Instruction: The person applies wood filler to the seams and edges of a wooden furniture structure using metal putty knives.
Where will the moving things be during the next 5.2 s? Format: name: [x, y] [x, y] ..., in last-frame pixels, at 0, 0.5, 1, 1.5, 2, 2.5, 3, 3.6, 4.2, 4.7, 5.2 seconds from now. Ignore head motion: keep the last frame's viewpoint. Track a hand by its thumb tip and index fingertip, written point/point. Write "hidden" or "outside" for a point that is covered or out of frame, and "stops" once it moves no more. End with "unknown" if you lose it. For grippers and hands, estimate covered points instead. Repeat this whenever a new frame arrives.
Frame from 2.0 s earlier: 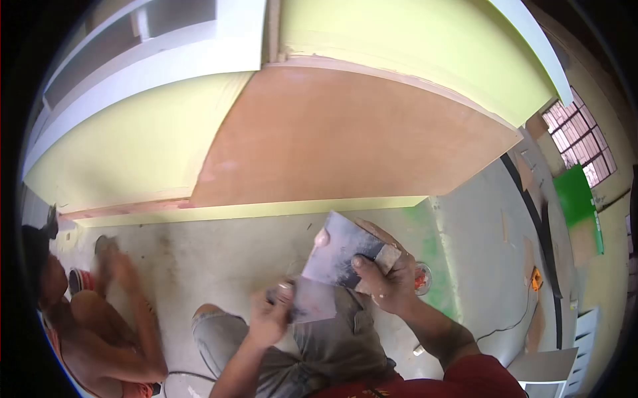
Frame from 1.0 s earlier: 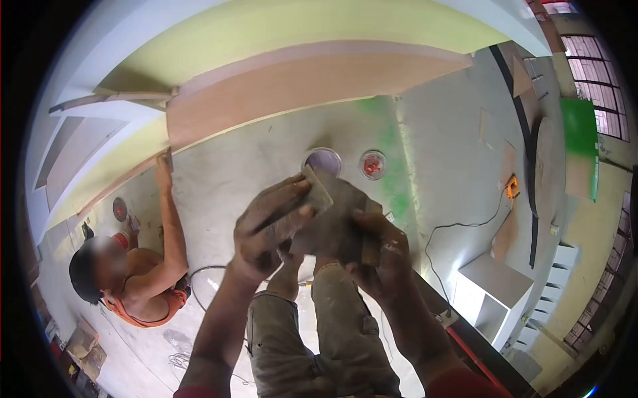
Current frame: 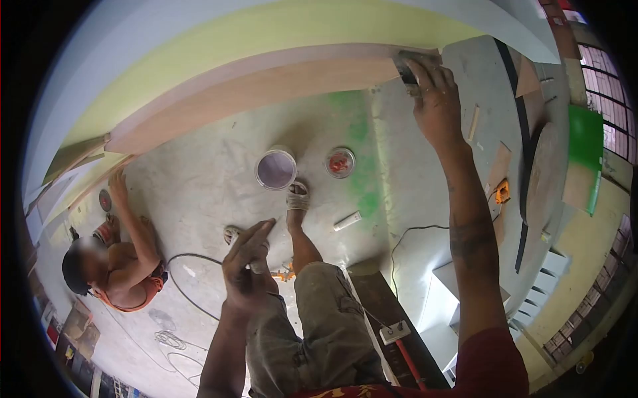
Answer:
metal putty knife with wooden grip: [409, 68] [428, 69] [430, 117] [377, 162] [433, 70] [426, 67] [394, 74] [307, 75] [187, 151] [420, 107] [425, 65]
filler-smeared metal scraper blade: [259, 244] [266, 235] [296, 230] [252, 199] [161, 202] [147, 182] [152, 180] [155, 174] [184, 143] [208, 188] [216, 236]
left hand: [265, 253]/[269, 223] [260, 258]/[262, 222] [264, 207]/[297, 198] [209, 154]/[256, 140] [148, 162]/[177, 164] [138, 147]/[166, 143] [143, 142]/[170, 144] [147, 147]/[168, 151] [168, 143]/[193, 147] [195, 144]/[227, 144] [190, 196]/[223, 194]
right hand: [422, 91]/[412, 61] [441, 89]/[432, 57] [435, 144]/[429, 108] [384, 190]/[370, 154] [403, 68]/[441, 62] [398, 52]/[425, 61] [356, 57]/[380, 62] [267, 67]/[299, 70] [174, 202]/[165, 141] [401, 126]/[432, 97] [395, 59]/[437, 59]

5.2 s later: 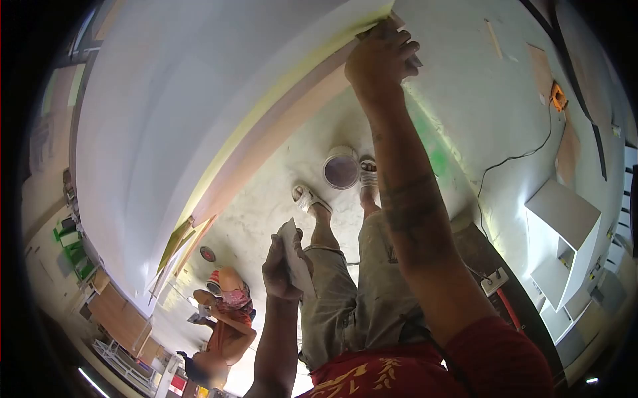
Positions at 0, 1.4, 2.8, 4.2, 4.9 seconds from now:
metal putty knife with wooden grip: [389, 38] [239, 186] [320, 200] [230, 198] [236, 190]
filler-smeared metal scraper blade: [295, 257] [232, 281] [275, 245] [300, 283] [298, 285]
left hand: [268, 239]/[289, 229] [217, 271]/[227, 263] [253, 250]/[262, 234] [282, 286]/[293, 271] [278, 288]/[287, 271]
right hand: [361, 51]/[395, 26] [219, 187]/[228, 173] [323, 209]/[328, 193] [239, 176]/[223, 204] [248, 168]/[225, 195]

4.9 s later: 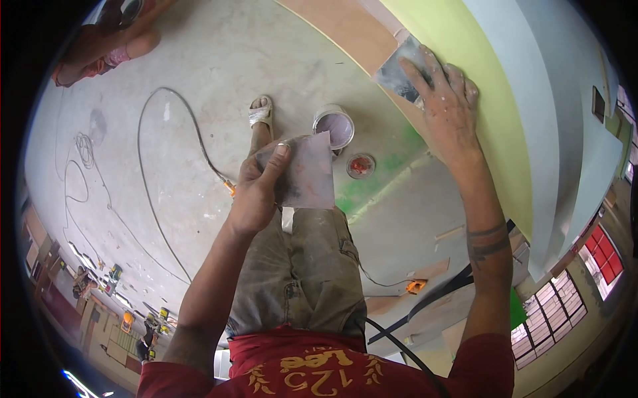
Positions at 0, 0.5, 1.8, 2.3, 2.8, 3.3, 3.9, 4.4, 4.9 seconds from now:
metal putty knife with wooden grip: [405, 72] [408, 82] [431, 201] [393, 122] [361, 57] [366, 64] [394, 94] [417, 123] [433, 146]
filler-smeared metal scraper blade: [301, 172] [304, 149] [419, 175] [335, 214] [298, 220] [303, 219] [315, 219] [326, 220] [343, 217]
left hand: [283, 143]/[305, 146] [289, 121]/[308, 123] [412, 158]/[423, 160] [314, 206]/[330, 196] [280, 212]/[290, 204] [285, 210]/[296, 202] [298, 210]/[309, 203] [309, 210]/[320, 203] [326, 205]/[338, 198]
right hand: [432, 96]/[407, 61] [432, 100]/[408, 72] [438, 207]/[432, 194] [413, 140]/[391, 119] [384, 68]/[359, 48] [391, 71]/[366, 53] [416, 105]/[396, 86] [437, 135]/[421, 115] [449, 158]/[436, 138]

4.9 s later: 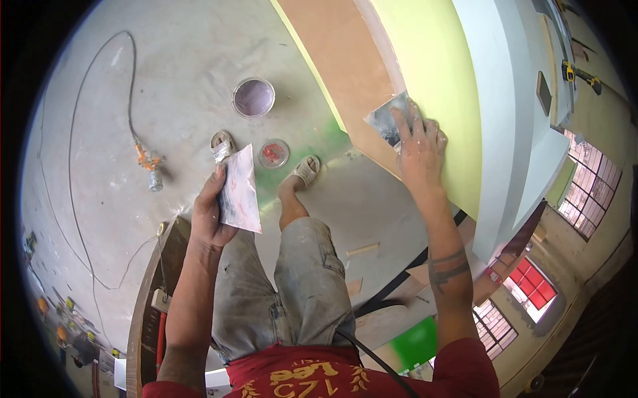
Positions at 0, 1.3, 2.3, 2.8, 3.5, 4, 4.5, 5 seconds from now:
metal putty knife with wooden grip: [391, 119] [411, 211] [338, 19] outside [361, 48] [390, 120] [406, 181] [422, 225]
filler-smeared metal scraper blade: [239, 190] [321, 201] [250, 164] [216, 164] [233, 176] [260, 186] [288, 192] [321, 209]
left hand: [218, 166]/[238, 158] [310, 176]/[327, 177] [222, 134]/[254, 131] [189, 140]/[217, 133] [206, 150]/[234, 144] [236, 160]/[263, 155] [269, 165]/[292, 164] [310, 182]/[328, 182]
right hand: [409, 141]/[397, 108] [415, 230]/[414, 205] [364, 46]/[347, 5] [352, 8]/outside [387, 65]/[376, 33] [408, 140]/[400, 107] [417, 197]/[414, 169] [423, 245]/[431, 216]

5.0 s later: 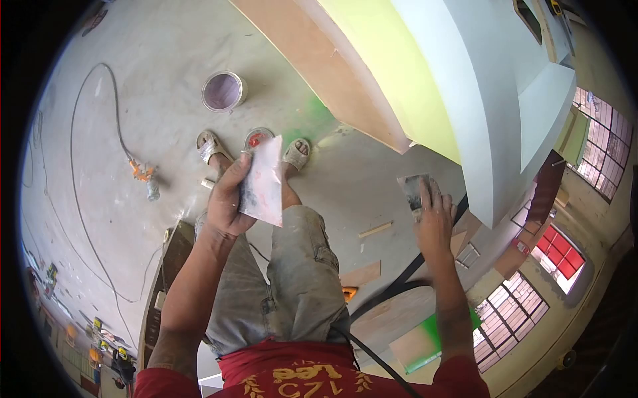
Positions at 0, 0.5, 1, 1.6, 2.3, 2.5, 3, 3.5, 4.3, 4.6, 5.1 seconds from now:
metal putty knife with wooden grip: [415, 192] [384, 230] [377, 262] [393, 283] [405, 166] [396, 168] [410, 162] [419, 162] [414, 169] [408, 161] [429, 153]
filler-smeared metal scraper blade: [261, 182] [356, 205] [360, 235] [355, 274] [340, 271] [335, 272] [327, 273] [331, 273] [340, 266] stops
left hand: [243, 154]/[267, 150] [354, 188]/[365, 188] [353, 220]/[349, 202] [340, 275]/[346, 258] [329, 266]/[332, 257] [324, 267]/[327, 257] [314, 268]/[320, 258] [318, 268]/[322, 258] [328, 262]/[329, 253] stops
right hand: [421, 216]/[424, 179] [375, 246]/[375, 234] [369, 277]/[373, 287] [406, 277]/[402, 278] [408, 176]/[410, 160] [404, 183]/[402, 165] [419, 174]/[411, 154] [434, 171]/[422, 156] [425, 180]/[417, 162] [420, 171]/[409, 154] [444, 158]/[429, 146]

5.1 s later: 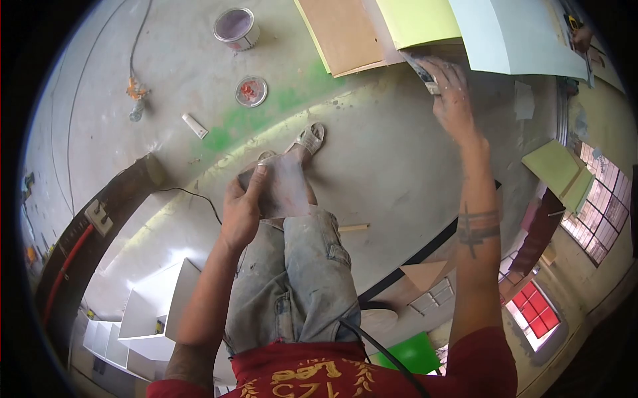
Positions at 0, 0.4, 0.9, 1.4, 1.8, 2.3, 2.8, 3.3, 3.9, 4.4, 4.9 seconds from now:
metal putty knife with wooden grip: [423, 73] [419, 68] [416, 72] [422, 79] [412, 71] [413, 73] [431, 84] [407, 78] [316, 210] [359, 209] [398, 123]
filler-smeared metal scraper blade: [279, 187] [280, 187] [291, 188] [283, 189] [268, 186] [270, 187] [265, 189] [267, 188] [287, 189] [290, 159] [286, 185]
left hand: [262, 166]/[268, 166] [262, 165]/[275, 169] [275, 165]/[281, 167] [268, 168]/[273, 169] [246, 164]/[259, 167] [252, 163]/[261, 168] [241, 168]/[252, 169] [247, 165]/[259, 165] [273, 168]/[300, 163] [264, 136]/[278, 135] [273, 166]/[281, 168]
right hand: [442, 88]/[423, 60] [442, 82]/[418, 53] [436, 86]/[415, 57] [441, 97]/[421, 68] [435, 86]/[413, 56] [434, 91]/[411, 60] [442, 105]/[434, 77] [417, 98]/[410, 66] [314, 235]/[302, 232] [374, 213]/[371, 213] [402, 135]/[395, 130]

